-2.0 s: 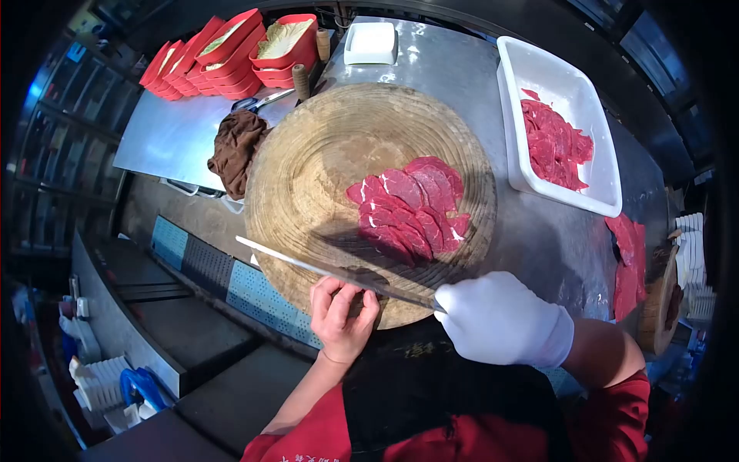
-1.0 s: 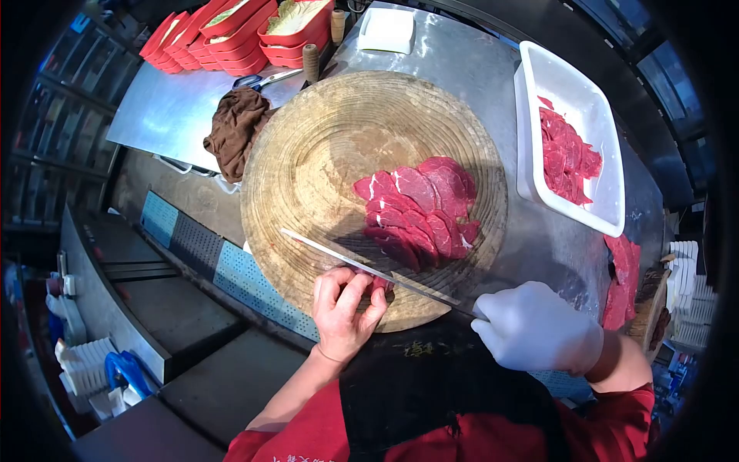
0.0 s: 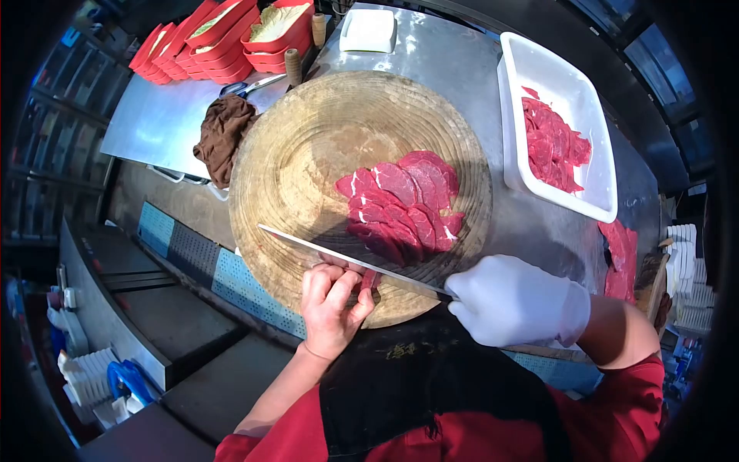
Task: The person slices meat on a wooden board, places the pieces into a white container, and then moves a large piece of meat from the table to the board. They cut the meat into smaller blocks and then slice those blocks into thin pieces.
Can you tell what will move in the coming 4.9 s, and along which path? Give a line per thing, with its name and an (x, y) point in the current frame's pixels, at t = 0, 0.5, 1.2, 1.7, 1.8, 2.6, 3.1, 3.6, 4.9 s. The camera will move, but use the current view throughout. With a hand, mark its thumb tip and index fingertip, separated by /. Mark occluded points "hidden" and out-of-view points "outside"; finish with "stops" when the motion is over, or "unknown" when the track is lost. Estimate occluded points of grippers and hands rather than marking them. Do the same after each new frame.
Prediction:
steel cleaver: (352, 263) (335, 257) (351, 251) (332, 262) (317, 255) (321, 250) (344, 252) (346, 271) (358, 281)
left hand: (364, 289)/(357, 278) (364, 291)/(357, 283) (362, 289)/(358, 282) (362, 287)/(359, 275) (362, 288)/(359, 276) (362, 289)/(357, 282) (365, 292)/(360, 287) (366, 291)/(361, 284) (361, 301)/(360, 294)
right hand: (470, 309)/(471, 306) (445, 308)/(450, 308) (452, 305)/(463, 305) (443, 304)/(447, 303) (429, 298)/(433, 296) (414, 301)/(423, 300) (451, 300)/(453, 300) (450, 320)/(455, 316) (457, 328)/(467, 326)

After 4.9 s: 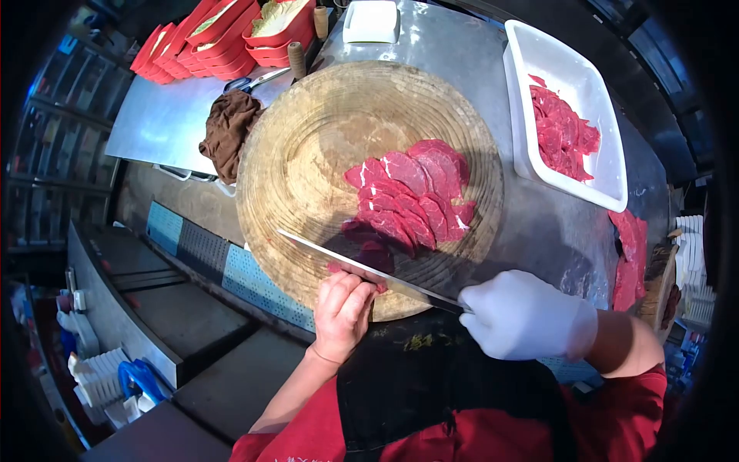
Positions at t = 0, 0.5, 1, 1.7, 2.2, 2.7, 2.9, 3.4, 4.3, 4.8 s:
steel cleaver: (369, 273) (344, 267) (312, 261) (491, 190) (515, 208) (479, 258) (584, 240) (646, 267) (586, 287) (592, 360)
pile of thin meat slices: (410, 198) (410, 198) (410, 198) (410, 198) (425, 185) (441, 157) (570, 130) (584, 111) (561, 126) (561, 126)
small end piece of meat: (364, 281) (361, 280) (364, 284) (372, 271) (359, 232) (359, 232) hidden hidden (373, 244) (618, 165)
left hand: (373, 293)/(371, 286) (370, 293)/(370, 290) (369, 293)/(368, 290) (377, 283)/(375, 279) (455, 237)/(421, 166) (476, 217)/(459, 148) (593, 263)/(624, 153) (604, 100)/(598, 68) (357, 259)/(364, 235) (611, 164)/(618, 143)
right hand: (471, 319)/(481, 317) (437, 317)/(447, 309) (411, 309)/(415, 299) (530, 245)/(528, 252) (525, 277)/(527, 284) (472, 301)/(478, 305) (572, 277)/(567, 271) (605, 344)/(602, 340) (570, 350)/(567, 349) (559, 399)/(556, 396)

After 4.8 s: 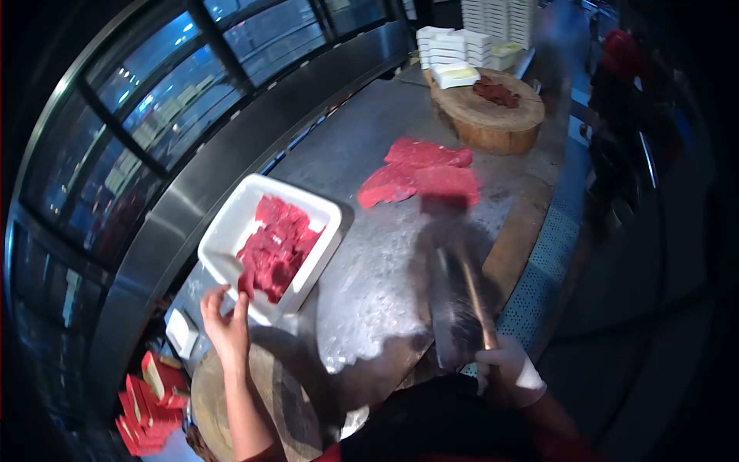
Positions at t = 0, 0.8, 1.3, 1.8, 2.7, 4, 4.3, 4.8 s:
steel cleaver: (457, 303) (534, 276) (450, 241) (348, 300) (529, 251) (538, 259) (540, 245) (428, 256)
rounded chunk of raw meat: (387, 186) (381, 173) (283, 281) (225, 388) (206, 369) stops
long slab of raw meat: (428, 154) (428, 154) (428, 154) (428, 154) (428, 154) (431, 156) (430, 178) (281, 318)
left hand: (241, 296)/(227, 287) (387, 187)/(378, 169) (259, 286)/(260, 276) (209, 392)/(205, 385) (429, 214)/(430, 172) (440, 181)/(448, 153) (448, 189)/(445, 165) (215, 314)/(242, 282)
right hand: (477, 358)/(475, 358) (544, 320)/(545, 325) (486, 282)/(482, 286) (392, 345)/(397, 351) (536, 297)/(533, 299) (542, 298)/(536, 296) (549, 288)/(543, 286) (472, 315)/(458, 309)

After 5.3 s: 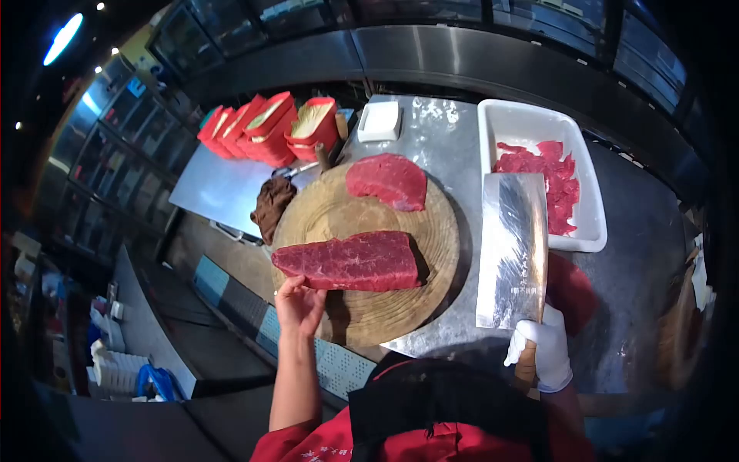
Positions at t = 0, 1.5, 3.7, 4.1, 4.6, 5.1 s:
steel cleaver: (513, 249) (596, 364) hidden (442, 253) stops
rounded chunk of raw meat: (388, 181) (491, 194) (552, 315) stops
long slab of raw meat: (350, 261) (394, 282) hidden (352, 280) (351, 273) (369, 261)
left hand: (293, 277)/(300, 262) (464, 217)/(476, 196) unknown
right hand: (525, 324)/(517, 319) (560, 412)/(551, 413) unknown

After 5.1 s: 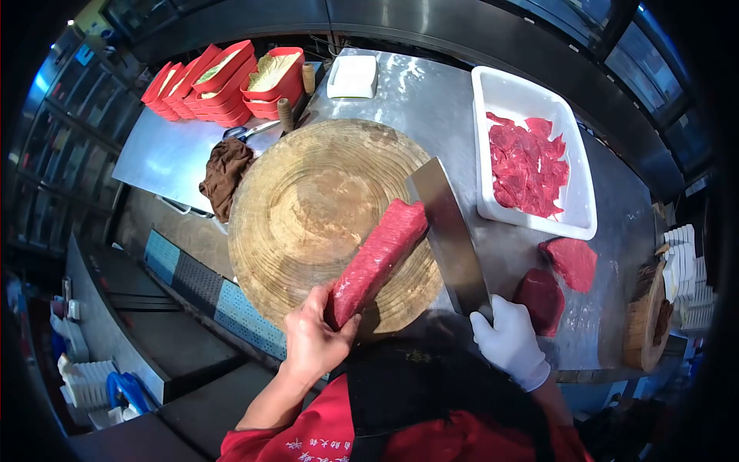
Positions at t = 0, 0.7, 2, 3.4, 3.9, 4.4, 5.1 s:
long slab of raw meat: (376, 261) (388, 268) (277, 301) (348, 275) (359, 282) (347, 277) (308, 263)
left hand: (357, 317)/(339, 282) (360, 322)/(343, 297) (253, 282)/(278, 278) (298, 309)/(311, 269) (306, 307)/(319, 275) (304, 281)/(338, 277) (307, 269)/(305, 248)

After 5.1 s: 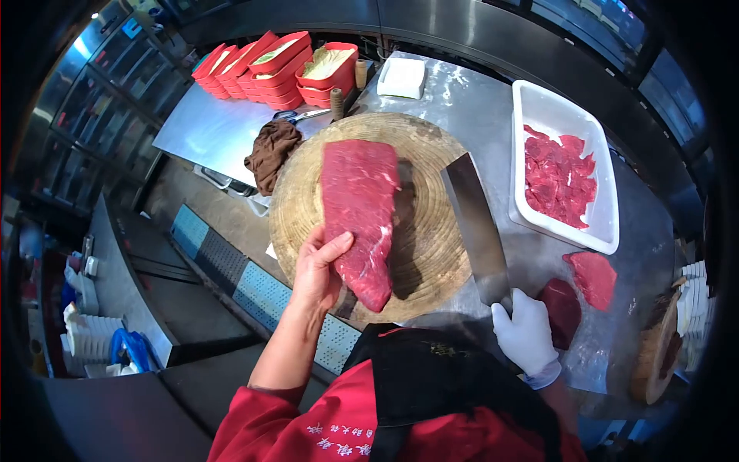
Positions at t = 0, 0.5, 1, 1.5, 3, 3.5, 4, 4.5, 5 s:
long slab of raw meat: (359, 217) (342, 204) (386, 220) (395, 202) (378, 163) (370, 169) (369, 171) (375, 163) (381, 157)
left hand: (350, 235)/(349, 218) (350, 228)/(336, 223) (357, 270)/(376, 202) (348, 227)/(382, 186) (334, 168)/(337, 136) (330, 163)/(323, 142) (330, 168)/(319, 147) (335, 133)/(329, 129) (341, 111)/(340, 119)

